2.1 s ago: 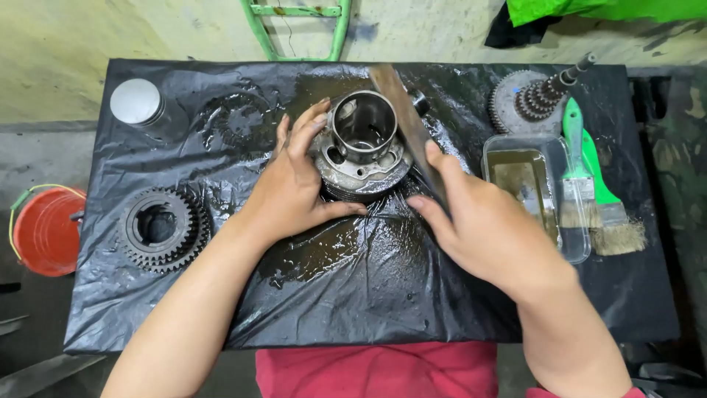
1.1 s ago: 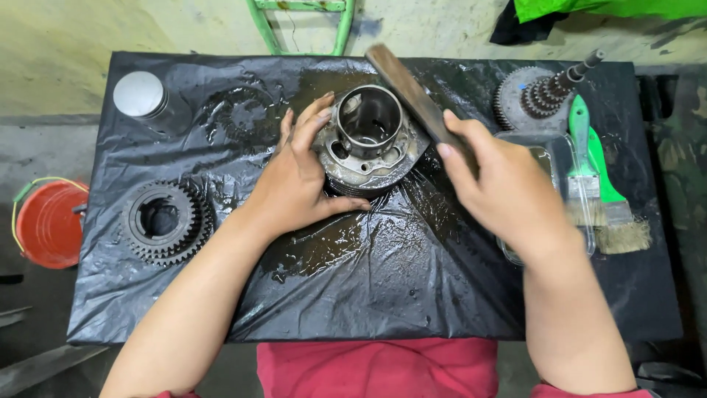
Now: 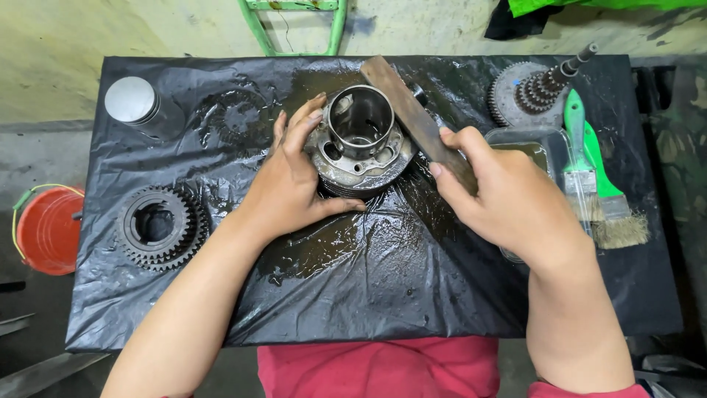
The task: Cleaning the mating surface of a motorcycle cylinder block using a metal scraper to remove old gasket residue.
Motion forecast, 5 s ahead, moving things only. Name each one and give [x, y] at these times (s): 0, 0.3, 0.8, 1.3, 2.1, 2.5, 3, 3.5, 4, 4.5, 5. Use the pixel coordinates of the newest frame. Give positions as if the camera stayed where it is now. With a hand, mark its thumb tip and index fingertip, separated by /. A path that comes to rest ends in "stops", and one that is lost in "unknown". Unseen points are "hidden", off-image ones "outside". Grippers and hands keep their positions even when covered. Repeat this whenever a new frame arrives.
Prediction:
wooden-handled wire brush: [426, 133] [414, 119] [412, 122] [439, 186] [414, 170] [418, 168] [437, 189] [444, 180] [444, 181] [457, 185] [464, 187]
right hand: [439, 173]/[452, 149] [435, 156]/[436, 128] [422, 164]/[431, 139] [431, 231]/[450, 212] [402, 207]/[418, 183] [407, 201]/[426, 166] [434, 228]/[454, 219] [441, 206]/[450, 182] [448, 208]/[451, 190] [460, 210]/[464, 185] [469, 212]/[469, 190]

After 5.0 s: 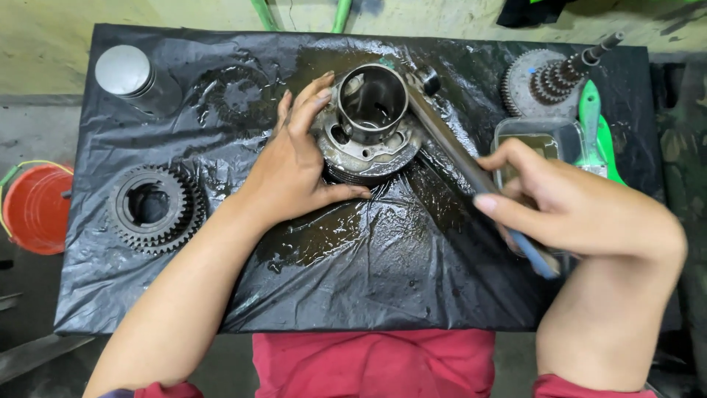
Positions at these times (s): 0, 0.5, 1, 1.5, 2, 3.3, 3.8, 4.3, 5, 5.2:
wooden-handled wire brush: [477, 177] [491, 165] [469, 154] [449, 154] [464, 134] [445, 142] [439, 148] [472, 138] [452, 138] [465, 132]
left hand: [372, 199]/[326, 96] [372, 199]/[327, 95] [372, 200]/[324, 94] [357, 190]/[325, 97] [372, 198]/[326, 95] [370, 199]/[321, 93] [371, 199]/[320, 91] [372, 198]/[322, 92] [371, 196]/[326, 84] [373, 197]/[339, 79]
right hand: [482, 204]/[481, 181] [502, 192]/[495, 175] [507, 152]/[481, 132] [466, 138]/[504, 116] [490, 115]/[522, 100] [467, 124]/[497, 108] [460, 130]/[488, 113] [504, 127]/[531, 106] [472, 127]/[504, 109] [489, 120]/[517, 102]

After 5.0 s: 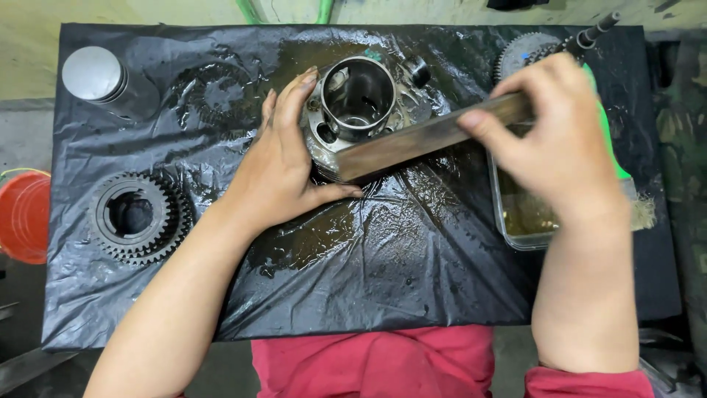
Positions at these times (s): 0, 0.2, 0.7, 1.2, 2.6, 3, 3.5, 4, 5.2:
wooden-handled wire brush: [444, 133] [458, 126] [446, 134] [440, 137] [467, 123] [485, 114] [493, 107] [463, 124] [426, 144]
left hand: [363, 197]/[308, 81] [365, 198]/[322, 75] [362, 200]/[321, 77] [358, 200]/[321, 74] [364, 199]/[321, 75] [364, 198]/[321, 76] [364, 198]/[322, 75] [364, 200]/[321, 78] [353, 204]/[292, 85]
right hand: [465, 120]/[498, 99] [483, 112]/[511, 92] [466, 121]/[493, 98] [463, 122]/[491, 102] [492, 104]/[508, 88] [521, 94]/[530, 75] [524, 81]/[542, 74] [490, 97]/[515, 89] [451, 130]/[474, 118]

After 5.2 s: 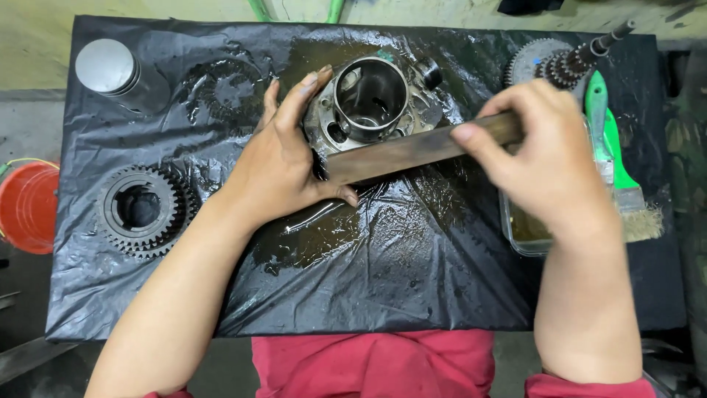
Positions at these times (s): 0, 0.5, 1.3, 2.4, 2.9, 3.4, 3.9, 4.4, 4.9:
metal motorcycle cylinder block: [370, 116] [369, 118] [373, 118] [377, 129] [378, 128] [378, 134] [377, 132] [382, 126] [381, 124]
wooden-handled wire brush: [436, 146] [469, 135] [484, 137] [476, 147] [458, 151] [466, 156] [467, 150] [490, 137] [463, 148]
left hand: [361, 204]/[305, 83] [361, 197]/[295, 69] [372, 200]/[299, 83] [370, 222]/[348, 79] [368, 208]/[354, 85] [369, 230]/[351, 95] [381, 220]/[338, 88] [396, 210]/[343, 84] [372, 220]/[336, 78]
right hand: [462, 133]/[486, 121] [497, 120]/[528, 111] [510, 121]/[538, 116] [500, 133]/[524, 122] [479, 135]/[507, 122] [487, 142]/[510, 125] [492, 132]/[517, 114] [515, 119]/[540, 109] [486, 130]/[511, 114]

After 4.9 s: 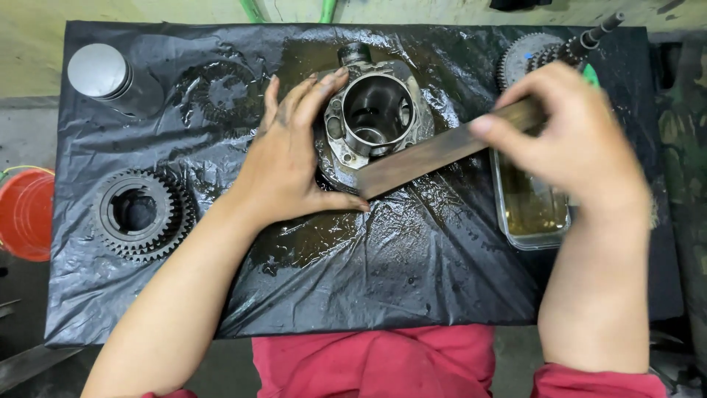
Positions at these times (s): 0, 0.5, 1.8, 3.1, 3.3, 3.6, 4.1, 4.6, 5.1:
wooden-handled wire brush: [457, 145] [438, 154] [467, 137] [493, 120] [438, 147] [477, 127] [442, 147] [442, 151] [464, 139]
left hand: [369, 219]/[329, 77] [367, 215]/[323, 83] [372, 216]/[329, 79] [373, 213]/[330, 85] [362, 211]/[328, 90] [372, 212]/[331, 88] [364, 213]/[328, 88] [366, 208]/[325, 92] [371, 213]/[329, 86]
right hand: [480, 126]/[504, 110] [460, 135]/[489, 119] [491, 114]/[517, 95] [526, 94]/[547, 77] [460, 122]/[479, 98] [506, 101]/[528, 82] [467, 130]/[494, 107] [464, 133]/[491, 110] [497, 112]/[518, 95]

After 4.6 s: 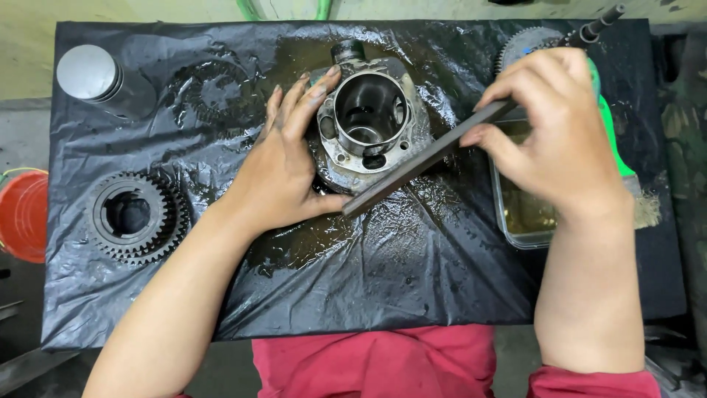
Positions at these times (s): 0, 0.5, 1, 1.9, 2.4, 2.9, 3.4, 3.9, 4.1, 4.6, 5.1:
wooden-handled wire brush: [436, 150] [459, 137] [463, 125] [462, 127] [447, 138] [403, 171] [404, 176] [433, 173] [440, 169] [438, 165] [468, 145]
left hand: [360, 209]/[315, 93] [366, 214]/[319, 86] [366, 213]/[319, 89] [366, 212]/[319, 88] [366, 214]/[319, 88] [365, 213]/[320, 78] [359, 210]/[302, 88] [356, 212]/[305, 86] [352, 211]/[307, 88] stops
right hand: [458, 131]/[486, 107] [492, 110]/[513, 92] [489, 108]/[530, 87] [497, 107]/[525, 87] [478, 118]/[510, 101] [429, 159]/[472, 167] [431, 170]/[471, 173] [458, 168]/[483, 162] [461, 160]/[490, 147] [457, 154]/[482, 123] [493, 135]/[511, 99]

